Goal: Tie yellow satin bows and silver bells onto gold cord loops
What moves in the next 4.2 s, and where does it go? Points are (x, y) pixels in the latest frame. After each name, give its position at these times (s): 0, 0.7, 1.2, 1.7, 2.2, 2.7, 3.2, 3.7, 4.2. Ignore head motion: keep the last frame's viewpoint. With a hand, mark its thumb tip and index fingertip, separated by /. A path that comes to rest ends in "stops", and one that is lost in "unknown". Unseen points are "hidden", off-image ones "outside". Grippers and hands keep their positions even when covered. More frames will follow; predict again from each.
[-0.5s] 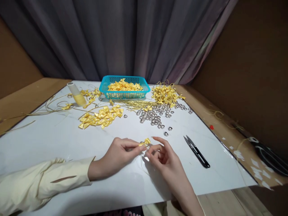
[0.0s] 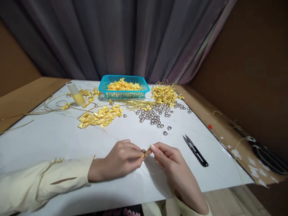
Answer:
left hand: (144, 155)/(142, 166) (142, 157)/(147, 159) (143, 156)/(145, 160) (144, 155)/(147, 160) (143, 157)/(147, 160) (143, 159)/(145, 162) (143, 161)/(148, 162) (144, 158)/(146, 161) (143, 162)/(147, 163)
right hand: (150, 144)/(149, 158) (153, 150)/(156, 164) (150, 154)/(151, 170) (157, 151)/(156, 168) (156, 147)/(156, 160) (154, 146)/(153, 159) (156, 149)/(153, 162) (160, 154)/(162, 170) (157, 150)/(156, 163)

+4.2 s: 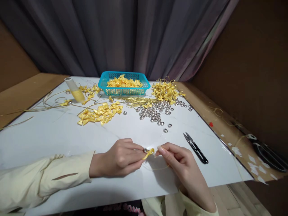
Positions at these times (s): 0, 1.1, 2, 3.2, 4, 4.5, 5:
left hand: (144, 158)/(147, 160) (143, 161)/(148, 161) (144, 161)/(149, 160) (144, 159)/(148, 159) (144, 162)/(145, 164) (145, 155)/(147, 158) (143, 166)/(146, 164)
right hand: (158, 147)/(157, 160) (158, 148)/(158, 162) (160, 151)/(160, 165) (157, 162)/(164, 179) (156, 142)/(154, 156) (158, 152)/(163, 169) (154, 144)/(153, 159)

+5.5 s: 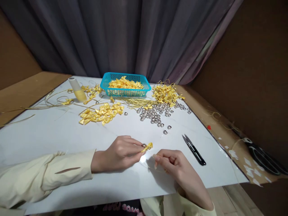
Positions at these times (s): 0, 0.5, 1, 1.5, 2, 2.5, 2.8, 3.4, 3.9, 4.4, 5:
yellow satin bow with silver bell and gold cord: (147, 147) (146, 141) (144, 138) (144, 138) (145, 141) (147, 141) (149, 143) (147, 140) (148, 147) (150, 158) (150, 154)
left hand: (144, 152)/(147, 156) (143, 144)/(144, 149) (144, 140)/(144, 146) (144, 141)/(145, 146) (145, 144)/(146, 152) (146, 144)/(147, 150) (148, 143)/(146, 153) (148, 143)/(147, 148) (149, 151)/(145, 156) (148, 162)/(146, 166) (150, 158)/(148, 161)
right hand: (152, 154)/(158, 170) (160, 142)/(158, 136) (147, 153)/(145, 164) (143, 154)/(149, 143) (139, 151)/(140, 153) (142, 150)/(137, 149) (142, 150)/(135, 150) (143, 150)/(140, 156) (152, 148)/(160, 143) (144, 151)/(144, 137) (150, 157)/(154, 151)

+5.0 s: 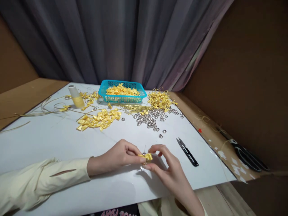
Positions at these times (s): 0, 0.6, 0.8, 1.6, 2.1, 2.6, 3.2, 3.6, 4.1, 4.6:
yellow satin bow with silver bell and gold cord: (147, 157) (142, 161) (142, 160) (146, 164) (149, 174) (145, 163) (145, 164) (141, 156) (145, 156) (142, 160)
left hand: (147, 161)/(145, 164) (145, 169)/(144, 172) (146, 167)/(144, 170) (146, 170)/(147, 173) (147, 174)/(151, 174) (147, 165)/(147, 166) (146, 164)/(149, 164) (146, 156)/(147, 158) (146, 158)/(147, 160) (141, 158)/(144, 160)
right hand: (147, 160)/(151, 154) (141, 155)/(147, 166) (142, 152)/(148, 165) (142, 151)/(149, 161) (141, 160)/(149, 173) (142, 150)/(151, 165) (140, 152)/(149, 167) (143, 146)/(147, 160) (141, 141)/(149, 159) (138, 150)/(145, 164)

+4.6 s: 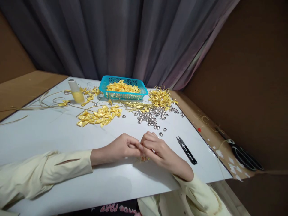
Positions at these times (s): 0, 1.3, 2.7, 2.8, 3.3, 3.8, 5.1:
yellow satin bow with silver bell and gold cord: (144, 157) (147, 150) (144, 147) (145, 146) (145, 147) (145, 149) (145, 146)
left hand: (143, 155)/(145, 157) (148, 148)/(149, 155) (142, 147)/(144, 151) (141, 146)/(143, 151) (142, 147)/(144, 152) (142, 152)/(144, 155) (142, 147)/(142, 153)
right hand: (140, 147)/(146, 161) (143, 136)/(151, 151) (148, 149)/(147, 154) (149, 150)/(147, 152) (148, 151)/(148, 152) (147, 152)/(148, 157) (153, 154)/(146, 151)

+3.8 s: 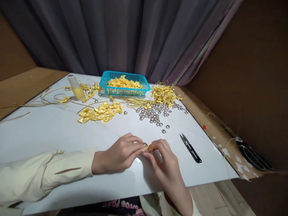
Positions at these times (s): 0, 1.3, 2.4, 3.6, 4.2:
yellow satin bow with silver bell and gold cord: (147, 147) (147, 144) (146, 140) (147, 149) (147, 149)
left hand: (144, 149)/(146, 153) (143, 145)/(144, 150) (142, 140)/(143, 148) (147, 145)/(146, 156) (147, 146)/(145, 156)
right hand: (149, 150)/(150, 155) (155, 152)/(148, 149) (144, 150)/(138, 137) (153, 142)/(152, 147) (151, 143)/(151, 152)

